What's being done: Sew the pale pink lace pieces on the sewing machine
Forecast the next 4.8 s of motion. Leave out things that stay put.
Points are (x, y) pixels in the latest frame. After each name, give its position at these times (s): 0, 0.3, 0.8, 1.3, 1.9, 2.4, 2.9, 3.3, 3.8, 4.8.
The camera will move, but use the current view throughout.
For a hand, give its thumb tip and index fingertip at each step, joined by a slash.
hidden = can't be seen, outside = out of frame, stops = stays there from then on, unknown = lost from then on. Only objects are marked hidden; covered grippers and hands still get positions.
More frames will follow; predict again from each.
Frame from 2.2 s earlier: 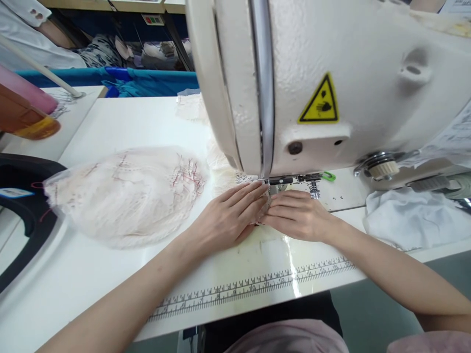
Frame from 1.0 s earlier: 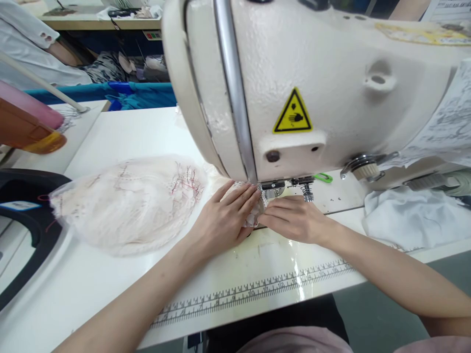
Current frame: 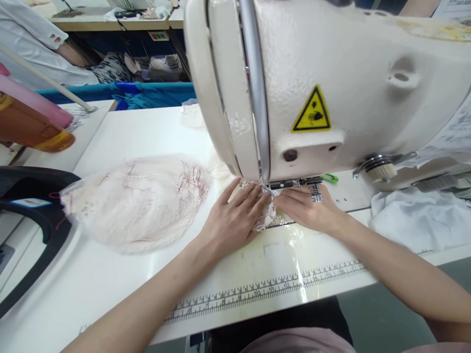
pale pink lace piece: (247, 194) (242, 186) (237, 184) (233, 183) (232, 182) (232, 180) (229, 181) (226, 180) (225, 178) (231, 181)
pale pink lace piece: (138, 203) (138, 203) (138, 203) (138, 203) (138, 203) (138, 203) (138, 203) (138, 203) (138, 203) (146, 194)
left hand: (263, 218)/(271, 195) (263, 215)/(266, 207) (260, 208)/(264, 200) (260, 207)/(266, 193) (260, 209)/(270, 194) (258, 205)/(271, 193) (260, 205)/(266, 191) (260, 204)/(263, 190) (260, 204)/(263, 187) (164, 202)/(167, 205)
right hand: (289, 197)/(279, 200) (280, 206)/(270, 212) (277, 205)/(265, 210) (281, 199)/(271, 203) (279, 194)/(270, 192) (276, 200)/(272, 191) (274, 202)/(276, 196) (272, 206)/(269, 194) (271, 205)/(271, 194) (279, 203)/(288, 206)

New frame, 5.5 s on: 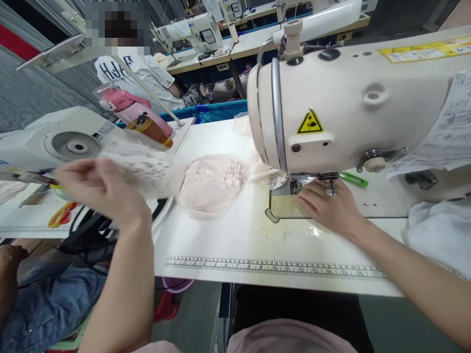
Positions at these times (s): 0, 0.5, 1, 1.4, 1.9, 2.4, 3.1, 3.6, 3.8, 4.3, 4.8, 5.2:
pale pink lace piece: (140, 165) (286, 224) (287, 216) (284, 214) (285, 214) (286, 213) (278, 203) (281, 198) (282, 193) (277, 193) (277, 192) (278, 190)
left hand: (153, 156)/(154, 159) (281, 190)/(280, 190) (297, 211)/(301, 193) (293, 207)/(297, 191) (293, 206)/(296, 189) (292, 206)/(296, 189) (272, 244)/(280, 242) (291, 216)/(285, 207) (289, 202)/(277, 219) (286, 216)/(289, 219) (283, 212)/(288, 212) (285, 215)/(290, 208)
right hand: (300, 195)/(306, 197) (316, 182)/(310, 186) (309, 189)/(299, 189) (308, 192)/(294, 186) (309, 193)/(295, 187) (311, 188)/(300, 190) (309, 206)/(299, 212) (303, 208)/(301, 213) (306, 207)/(300, 212) (307, 210)/(297, 214) (299, 214)/(294, 213) (297, 212)/(292, 212)

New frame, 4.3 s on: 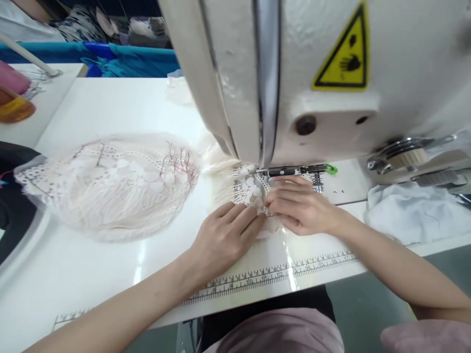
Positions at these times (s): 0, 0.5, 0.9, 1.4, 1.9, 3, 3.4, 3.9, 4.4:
pale pink lace piece: (247, 194) (247, 192) (248, 189) (247, 188) (248, 188) (240, 184) stops
left hand: (260, 222)/(263, 223) (255, 216)/(261, 214) (258, 219)/(264, 209) (261, 217)/(267, 206) (262, 214)/(269, 203) (243, 204)/(254, 201) (252, 203)/(264, 185) (257, 205)/(268, 187) (257, 205)/(271, 193)
right hand: (283, 208)/(272, 215) (275, 214)/(268, 214) (272, 213)/(266, 213) (274, 207)/(268, 209) (282, 194)/(275, 197) (270, 199)/(262, 205) (273, 194)/(266, 199) (278, 189)/(272, 191) (280, 185)/(273, 189)

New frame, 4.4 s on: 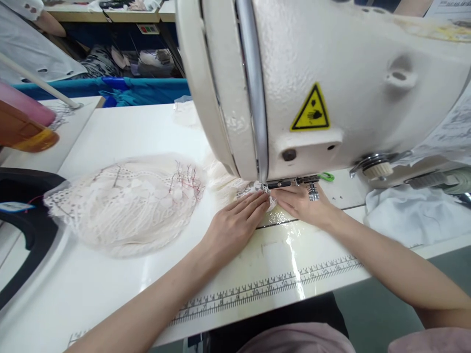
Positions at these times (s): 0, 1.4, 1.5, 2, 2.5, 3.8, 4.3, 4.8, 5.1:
pale pink lace piece: (243, 192) (241, 192) (240, 192) (239, 192) (241, 190) (234, 186) stops
left hand: (259, 214)/(272, 203) (256, 214)/(263, 195) (257, 214)/(263, 194) (259, 214)/(264, 193) stops
right hand: (280, 194)/(274, 199) (273, 206)/(265, 213) (273, 205)/(266, 212) (277, 202)/(269, 207) (281, 197)/(275, 197) (273, 204)/(260, 210) (277, 200)/(264, 206) (281, 194)/(273, 197) (278, 190)/(272, 197)

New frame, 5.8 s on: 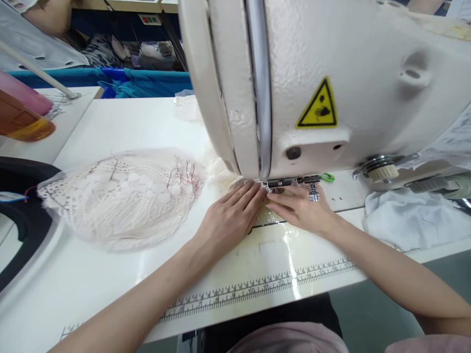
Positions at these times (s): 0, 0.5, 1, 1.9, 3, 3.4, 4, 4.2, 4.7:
pale pink lace piece: (232, 182) (229, 180) (229, 176) (235, 156) (216, 151) hidden hidden hidden hidden
pale pink lace piece: (124, 198) (124, 198) (124, 198) (124, 198) (254, 218) (246, 204) (245, 202) stops
left hand: (258, 209)/(264, 192) (257, 204)/(258, 188) (258, 203)/(259, 187) (211, 166)/(214, 143) (273, 234)/(272, 228) (265, 214)/(271, 192) (262, 207)/(263, 191) (261, 207)/(263, 190) (259, 211)/(267, 194)
right hand: (270, 205)/(270, 196) (266, 208)/(263, 192) (265, 206)/(263, 189) (277, 195)/(276, 192) (285, 203)/(268, 208) (285, 197)/(270, 200) (280, 198)/(264, 200) (281, 198)/(265, 198) (280, 197)/(267, 196)

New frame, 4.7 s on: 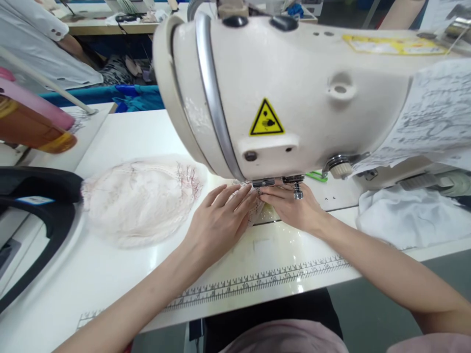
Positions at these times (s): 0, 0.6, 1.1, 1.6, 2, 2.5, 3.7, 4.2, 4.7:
pale pink lace piece: (239, 201) (236, 196) (240, 199) (239, 197) (238, 198) (236, 198) (235, 194) stops
left hand: (250, 211)/(258, 195) (223, 224)/(223, 214) (234, 202)/(238, 215) (241, 211)/(261, 198) (240, 211)/(260, 197) (245, 213)/(260, 195) (246, 213)/(258, 197) (243, 213)/(254, 195) (245, 214)/(253, 194)
right hand: (272, 197)/(260, 197) (262, 210)/(256, 211) (267, 206)/(256, 207) (261, 207)/(255, 214) (263, 205)/(255, 213) (267, 202)/(261, 210) (267, 202)/(257, 207) (263, 204)/(255, 206) (263, 205)/(256, 210)

